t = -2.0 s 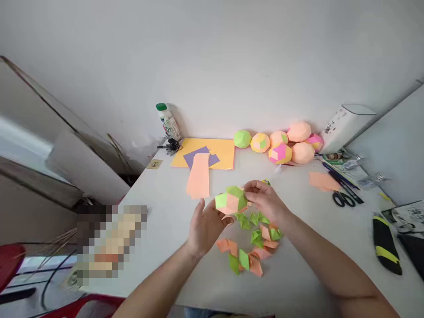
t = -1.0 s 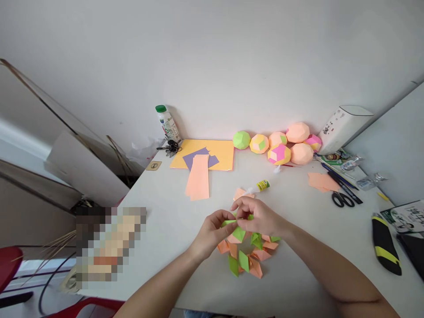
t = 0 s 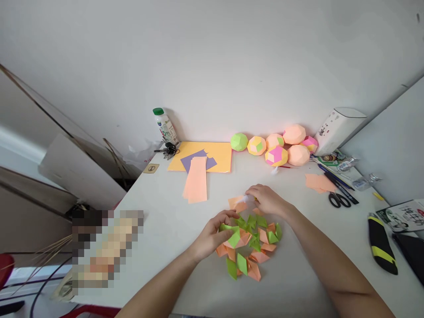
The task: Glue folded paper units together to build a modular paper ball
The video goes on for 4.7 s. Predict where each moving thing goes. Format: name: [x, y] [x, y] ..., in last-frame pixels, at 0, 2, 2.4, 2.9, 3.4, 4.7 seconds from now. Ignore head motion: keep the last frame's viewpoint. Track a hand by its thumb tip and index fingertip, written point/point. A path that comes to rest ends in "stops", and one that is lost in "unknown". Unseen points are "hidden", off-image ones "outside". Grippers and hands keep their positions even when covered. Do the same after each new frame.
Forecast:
small glue bottle with yellow-green label: [249, 199] hidden [254, 210] [257, 212] [257, 212] [254, 199]

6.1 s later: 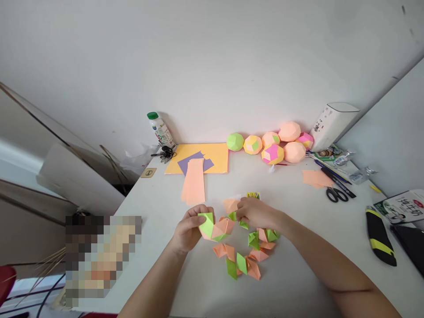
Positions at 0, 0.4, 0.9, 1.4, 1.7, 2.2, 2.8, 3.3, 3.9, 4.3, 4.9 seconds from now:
partly assembled green and peach paper ball: [215, 227] [224, 242] [225, 242] [226, 238] [225, 238] [226, 236] [228, 236] stops
green folded paper unit: [233, 216] [242, 217] [236, 219] [234, 214] [235, 213] [236, 212] [235, 223] [234, 224] [234, 225] stops
left hand: [205, 218]/[201, 223] [218, 239]/[213, 238] [220, 236]/[214, 238] [220, 232]/[215, 236] [220, 231]/[215, 236] [220, 232]/[215, 235] [224, 231]/[220, 234] stops
right hand: [245, 217]/[240, 224] [241, 212]/[236, 212] [239, 214]/[230, 217] [233, 213]/[229, 207] [233, 214]/[229, 203] [232, 207]/[235, 210] [229, 216]/[234, 219] [229, 219]/[232, 221] [229, 220]/[232, 222] [229, 221]/[233, 223] [227, 226]/[231, 226]

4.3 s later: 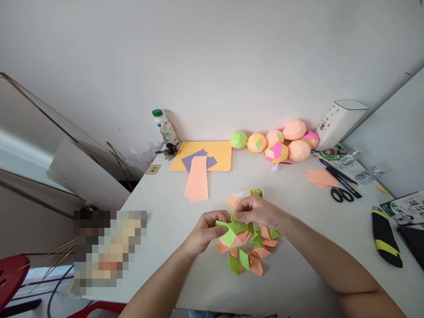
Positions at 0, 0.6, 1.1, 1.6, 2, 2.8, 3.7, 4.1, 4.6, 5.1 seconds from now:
partly assembled green and peach paper ball: [233, 234] [234, 235] [234, 235] [234, 235] [235, 236] [234, 224] [232, 226] [232, 224] [240, 225] [236, 235]
left hand: [227, 228]/[225, 230] [228, 228]/[223, 231] [228, 230]/[222, 232] [229, 230]/[223, 233] [231, 232]/[227, 233] [228, 221]/[224, 220] [230, 225]/[231, 225] [229, 222]/[230, 220] [231, 220]/[230, 202] [238, 231]/[237, 232]
right hand: [233, 218]/[236, 220] [231, 223]/[234, 223] [230, 223]/[235, 226] [228, 224]/[233, 227] [229, 227]/[239, 230] [231, 211]/[239, 218] [235, 229]/[241, 228] [237, 233]/[238, 227] [242, 227]/[238, 223] [242, 206]/[241, 208]

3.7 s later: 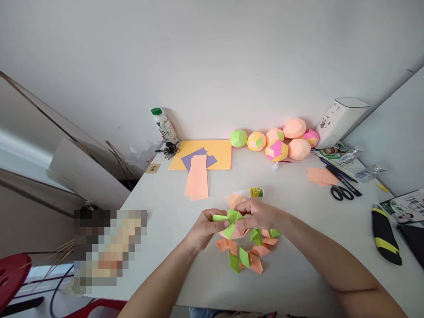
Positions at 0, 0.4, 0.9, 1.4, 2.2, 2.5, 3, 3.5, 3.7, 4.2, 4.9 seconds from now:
partly assembled green and peach paper ball: [232, 224] [232, 223] [241, 223] [236, 233] [236, 237] [236, 230] [232, 229] stops
small glue bottle with yellow-green label: [253, 193] [253, 193] [253, 193] [252, 188] [251, 183] [252, 183] [254, 194] [251, 201] stops
left hand: [230, 224]/[231, 223] [229, 220]/[230, 218] [231, 219]/[230, 201] [238, 230]/[237, 230] [238, 226]/[233, 229] [235, 224]/[233, 227] [229, 214]/[231, 218] [228, 213]/[228, 220] stops
right hand: [235, 227]/[242, 226] [238, 231]/[238, 226] [242, 226]/[238, 222] [242, 205]/[241, 207] [256, 187]/[252, 180] [253, 187]/[252, 178] [253, 198]/[254, 188] [248, 209]/[248, 195] stops

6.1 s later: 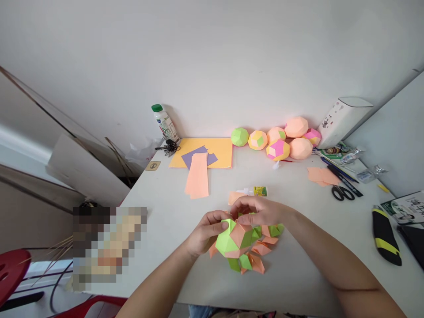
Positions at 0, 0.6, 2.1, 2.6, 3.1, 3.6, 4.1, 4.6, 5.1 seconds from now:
partly assembled green and peach paper ball: [235, 238] [238, 237] [238, 226] [238, 228] stops
left hand: [228, 224]/[231, 226] [234, 226]/[237, 230] [232, 220]/[235, 224] [233, 223]/[236, 226] [234, 225]/[237, 229] [234, 225]/[235, 230] [233, 225]/[234, 230] [236, 224]/[238, 230] [238, 226]/[235, 234]
right hand: [238, 221]/[232, 216] [244, 232]/[241, 224] [244, 222]/[242, 224] stops

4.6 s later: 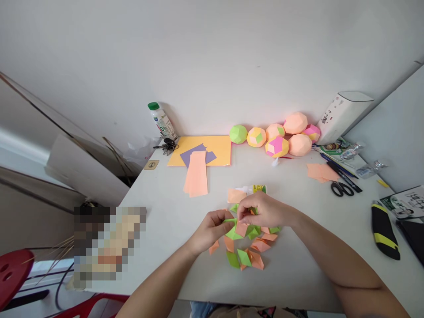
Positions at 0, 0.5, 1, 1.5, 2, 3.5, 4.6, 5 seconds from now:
small glue bottle with yellow-green label: [255, 189] [255, 189] [255, 189] [255, 189] [255, 189] [257, 193] [252, 197] [248, 194]
left hand: [235, 221]/[237, 227] [237, 223]/[234, 231] [239, 229]/[242, 228] [239, 230]/[243, 225] [238, 232]/[238, 231] [236, 226]/[235, 224] stops
right hand: [242, 221]/[242, 224] [243, 220]/[242, 223] [242, 221]/[241, 222] [241, 223]/[234, 224] [242, 219]/[237, 222] [257, 193]/[253, 179] [249, 197]/[246, 187] [246, 189]/[246, 184]

